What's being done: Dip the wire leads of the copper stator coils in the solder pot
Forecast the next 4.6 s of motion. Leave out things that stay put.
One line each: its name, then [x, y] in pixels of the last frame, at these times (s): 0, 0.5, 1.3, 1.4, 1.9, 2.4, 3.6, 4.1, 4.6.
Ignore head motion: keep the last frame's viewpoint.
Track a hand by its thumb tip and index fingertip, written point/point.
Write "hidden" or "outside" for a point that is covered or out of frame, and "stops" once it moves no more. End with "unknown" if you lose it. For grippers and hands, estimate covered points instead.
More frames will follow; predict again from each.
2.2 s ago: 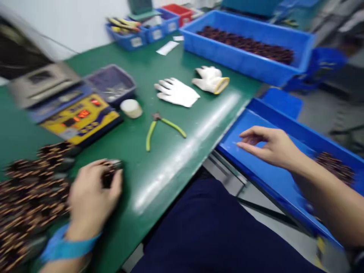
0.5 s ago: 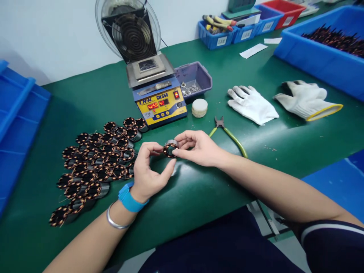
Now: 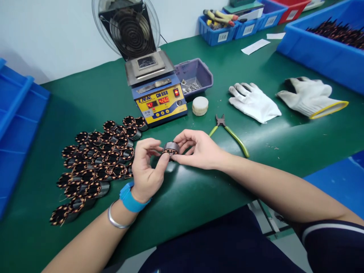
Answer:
copper-wound stator coil: [171, 149] [175, 145] [171, 141] [172, 140] [175, 140] [178, 129] [128, 37] [134, 13] [155, 34]
left hand: [165, 151]/[158, 147] [166, 155]/[165, 160] [164, 148]/[163, 158] [154, 147]/[156, 158] [159, 158]/[161, 168] [162, 170]/[168, 176] [184, 168]/[181, 166] stops
right hand: [172, 161]/[174, 145] [174, 157]/[181, 140] [171, 151]/[180, 138] [173, 150]/[181, 139] [177, 149]/[184, 139] [177, 138]/[186, 127] [114, 54]/[132, 41] [142, 22]/[144, 8] [150, 41]/[152, 37]

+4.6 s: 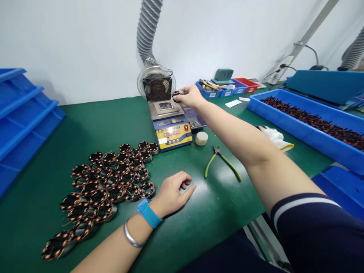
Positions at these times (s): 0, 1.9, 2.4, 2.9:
copper-wound stator coil: [178, 95] [261, 148] outside hidden
right hand: [174, 98]/[176, 96] [258, 149]/[251, 142] outside [344, 266]/outside

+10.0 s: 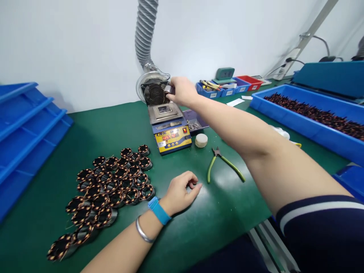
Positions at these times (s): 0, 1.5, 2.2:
copper-wound stator coil: [169, 89] [174, 91] [166, 96]
right hand: [169, 95]/[170, 89] [173, 93]/[178, 88] [163, 102]/[166, 94]

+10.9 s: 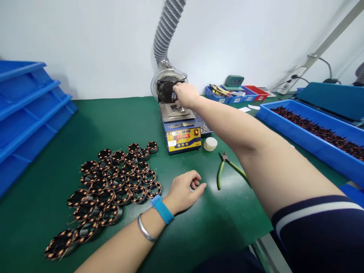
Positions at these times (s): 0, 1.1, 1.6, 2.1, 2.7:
copper-wound stator coil: [176, 93] [191, 83] [183, 91] [180, 100] [181, 100]
right hand: [177, 100]/[175, 92] [188, 87]/[189, 83] [179, 93]/[183, 89] [176, 103]/[180, 96] [177, 102]/[180, 95]

